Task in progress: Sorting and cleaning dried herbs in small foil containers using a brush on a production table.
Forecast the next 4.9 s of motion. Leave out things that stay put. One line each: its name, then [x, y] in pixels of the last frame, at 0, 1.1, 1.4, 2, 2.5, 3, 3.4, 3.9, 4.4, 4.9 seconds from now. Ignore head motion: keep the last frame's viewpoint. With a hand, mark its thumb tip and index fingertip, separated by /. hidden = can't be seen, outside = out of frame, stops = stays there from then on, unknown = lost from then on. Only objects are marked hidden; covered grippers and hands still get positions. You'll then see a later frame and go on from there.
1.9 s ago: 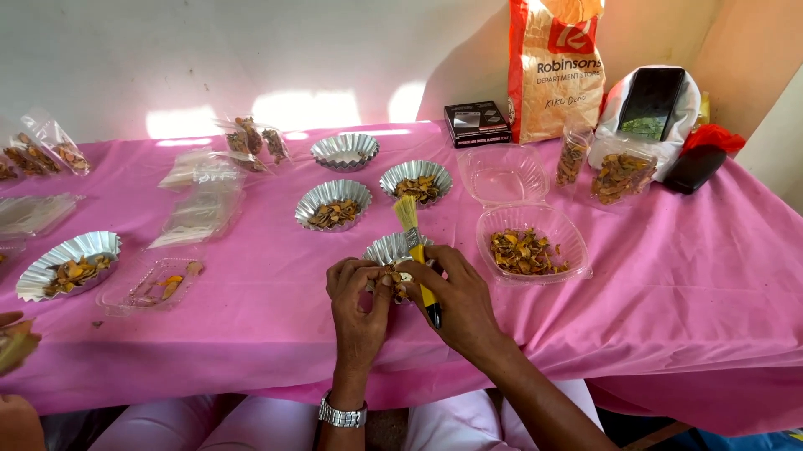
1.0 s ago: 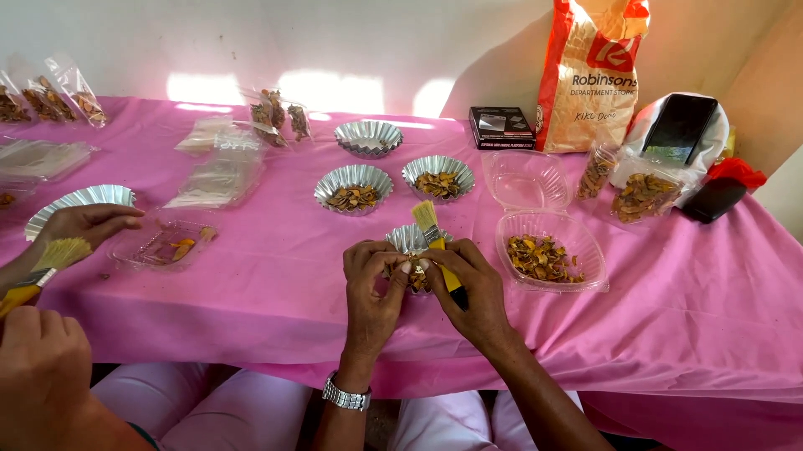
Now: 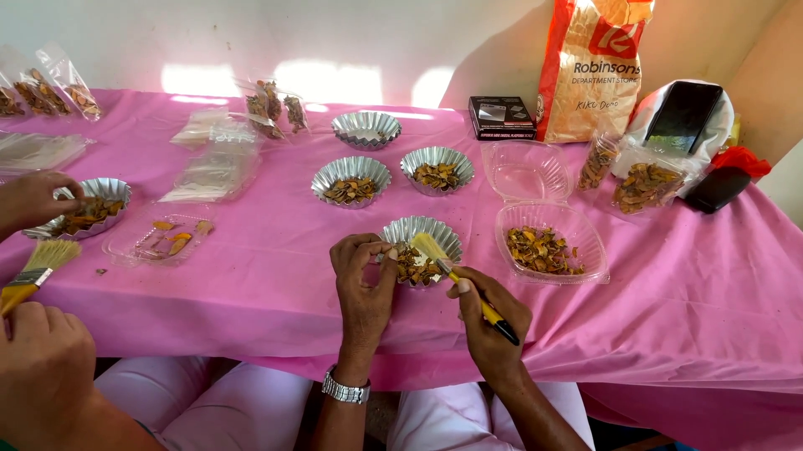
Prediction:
yellow-handled paintbrush: [462, 284] [458, 292] [474, 277] [473, 301] [496, 277] [503, 278] [499, 278] [483, 282] [485, 286] [477, 292]
left hand: [394, 253]/[394, 249] [393, 258]/[396, 248] [399, 255]/[397, 249] [549, 227]/[542, 232] [483, 199]/[474, 206] [404, 252]/[407, 247] [408, 240]/[411, 246] [418, 231]/[419, 241] [415, 236]/[418, 245] [417, 241]/[419, 244]
right hand: [463, 289]/[458, 272] [455, 294]/[451, 276] [467, 287]/[469, 264] [467, 297]/[468, 297] [488, 287]/[490, 267] [491, 287]/[495, 270] [488, 288]/[490, 270] [478, 288]/[477, 274] [479, 293]/[480, 276] [473, 296]/[473, 279]

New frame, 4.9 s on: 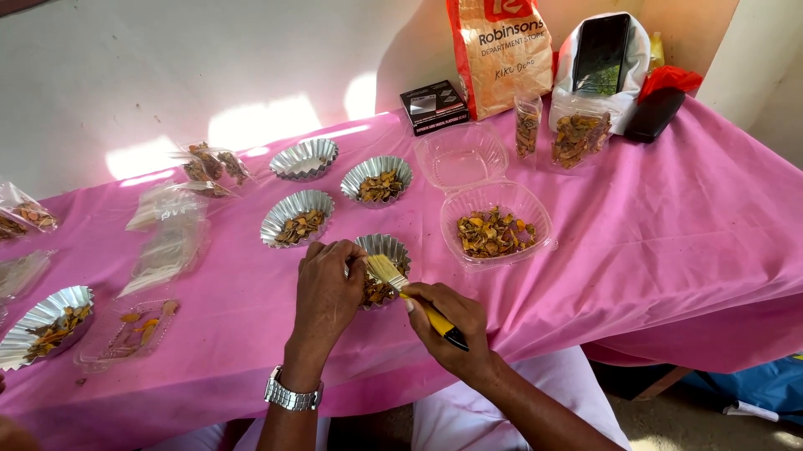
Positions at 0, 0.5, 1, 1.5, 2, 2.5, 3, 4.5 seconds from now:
yellow-handled paintbrush: [414, 299] [422, 287] [424, 283] [416, 289] [425, 308] [430, 281] [427, 285] [415, 296]
small dried herb slice: [365, 259] [368, 261] [367, 260] [388, 222] hidden hidden hidden hidden
left hand: [359, 261]/[363, 263] [359, 263]/[367, 266] [359, 260]/[364, 264] [386, 223]/[389, 230] [461, 189]/[469, 193] [354, 254]/[363, 260] [353, 282]/[357, 273] [365, 247]/[368, 259]
right hand: [411, 304]/[407, 288] [416, 296]/[412, 281] [418, 291]/[414, 275] [411, 298]/[407, 281] [411, 303]/[420, 307] [424, 293]/[420, 273] [422, 296]/[417, 278] [415, 308]/[406, 290]

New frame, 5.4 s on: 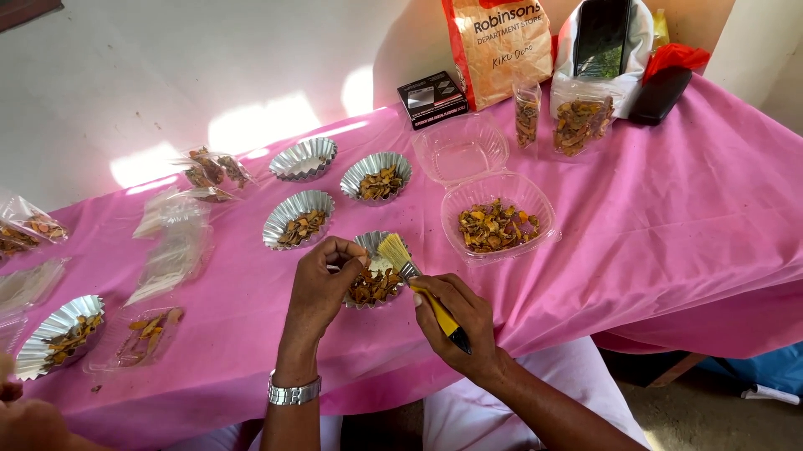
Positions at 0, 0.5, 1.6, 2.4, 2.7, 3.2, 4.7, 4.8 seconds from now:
yellow-handled paintbrush: [422, 289] [418, 292] [423, 282] [433, 277] [431, 277] [431, 275] stops
left hand: [363, 259]/[366, 257] [366, 266]/[361, 263] [372, 249]/[378, 252] [390, 255]/[394, 256] [391, 253]/[396, 253] [378, 243]/[380, 251] [391, 188]/[399, 198] [358, 219]/[368, 222]
right hand: [421, 299]/[413, 280] [418, 302]/[409, 287] [424, 292]/[419, 276] [433, 278]/[432, 264] [430, 277]/[431, 265] [425, 283]/[430, 262] [421, 295]/[414, 275] [421, 292]/[415, 272]

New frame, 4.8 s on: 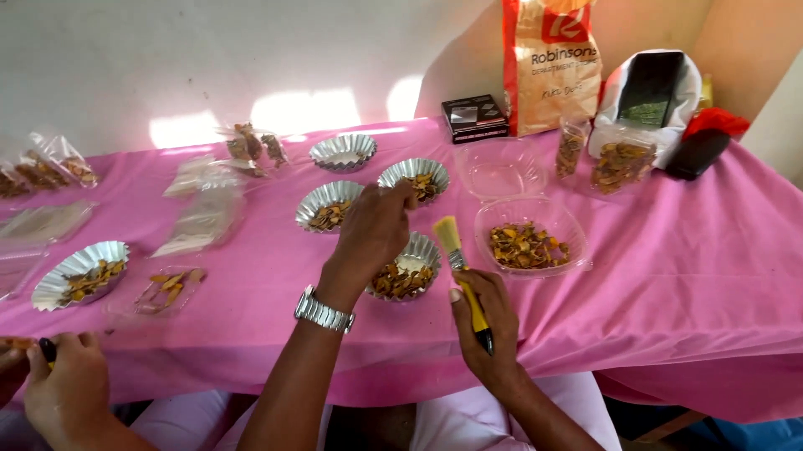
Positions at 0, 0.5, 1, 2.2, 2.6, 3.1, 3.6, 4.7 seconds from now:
yellow-handled paintbrush: [464, 281] [460, 283] [465, 285] [431, 299] [432, 305] stops
left hand: [402, 216]/[413, 221] [383, 269]/[388, 269] [390, 258]/[390, 268] [382, 274]/[381, 267] [385, 274]/[385, 271] stops
right hand: [457, 295]/[455, 275] [454, 296]/[453, 277] [455, 298]/[454, 280] [431, 313]/[423, 295] [434, 314]/[424, 299] stops

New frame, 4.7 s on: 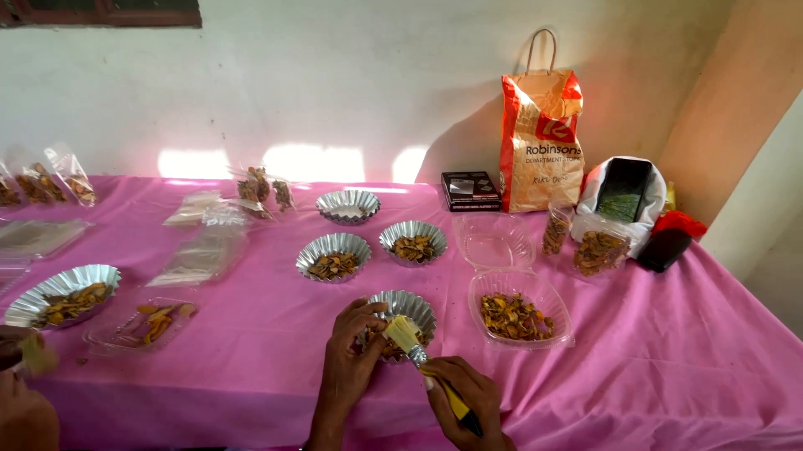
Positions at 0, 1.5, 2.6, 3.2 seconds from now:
yellow-handled paintbrush: [430, 372] [439, 367] [417, 327] [417, 324]
right hand: [431, 379]/[423, 366] [438, 375]/[433, 358] [406, 333]/[400, 326] [405, 331]/[404, 326]

